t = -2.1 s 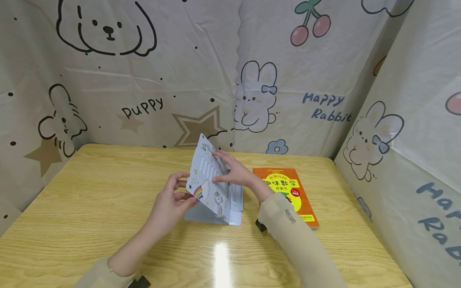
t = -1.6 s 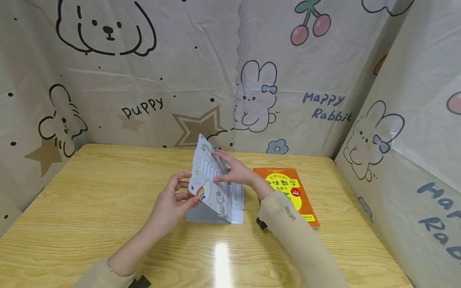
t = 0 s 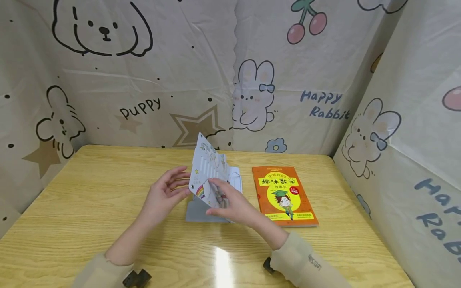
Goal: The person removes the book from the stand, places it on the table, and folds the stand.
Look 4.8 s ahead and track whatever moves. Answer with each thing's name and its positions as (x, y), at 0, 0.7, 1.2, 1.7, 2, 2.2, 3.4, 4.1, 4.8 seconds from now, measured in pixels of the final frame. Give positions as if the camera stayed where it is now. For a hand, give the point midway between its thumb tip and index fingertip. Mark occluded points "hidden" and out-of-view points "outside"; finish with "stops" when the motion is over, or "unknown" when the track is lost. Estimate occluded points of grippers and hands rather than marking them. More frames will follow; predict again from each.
pale blue folding book stand with unicorn print: (213, 186) (216, 185) (221, 186) (228, 188) (231, 188) (230, 188) stops
left hand: (190, 178) (203, 174) (215, 173) (227, 172) (224, 170) (219, 168) (202, 178) (208, 183) (210, 185)
right hand: (208, 194) (215, 189) (224, 185) (230, 185) (234, 185) (235, 185) unknown

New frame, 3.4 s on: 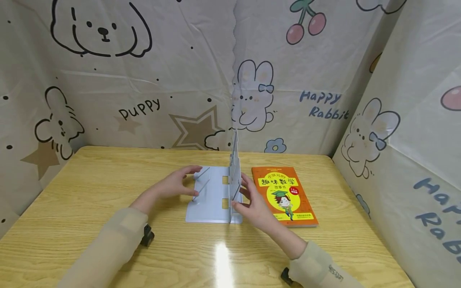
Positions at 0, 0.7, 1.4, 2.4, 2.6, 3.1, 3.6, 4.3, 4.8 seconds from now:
left hand: (202, 179) (208, 183) (210, 186) (212, 190) (212, 190) (214, 176) (216, 154) (224, 151) (219, 152)

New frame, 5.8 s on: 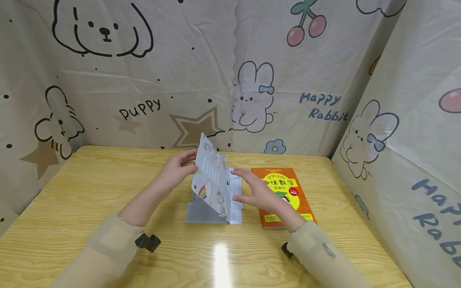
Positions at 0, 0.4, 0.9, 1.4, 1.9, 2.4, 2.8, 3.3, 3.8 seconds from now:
pale blue folding book stand with unicorn print: (214, 186) (211, 186) (208, 187) (205, 190) stops
left hand: (198, 158) (189, 163) (180, 169) (174, 176) (172, 185) (172, 187) (172, 188) (197, 190) (205, 197)

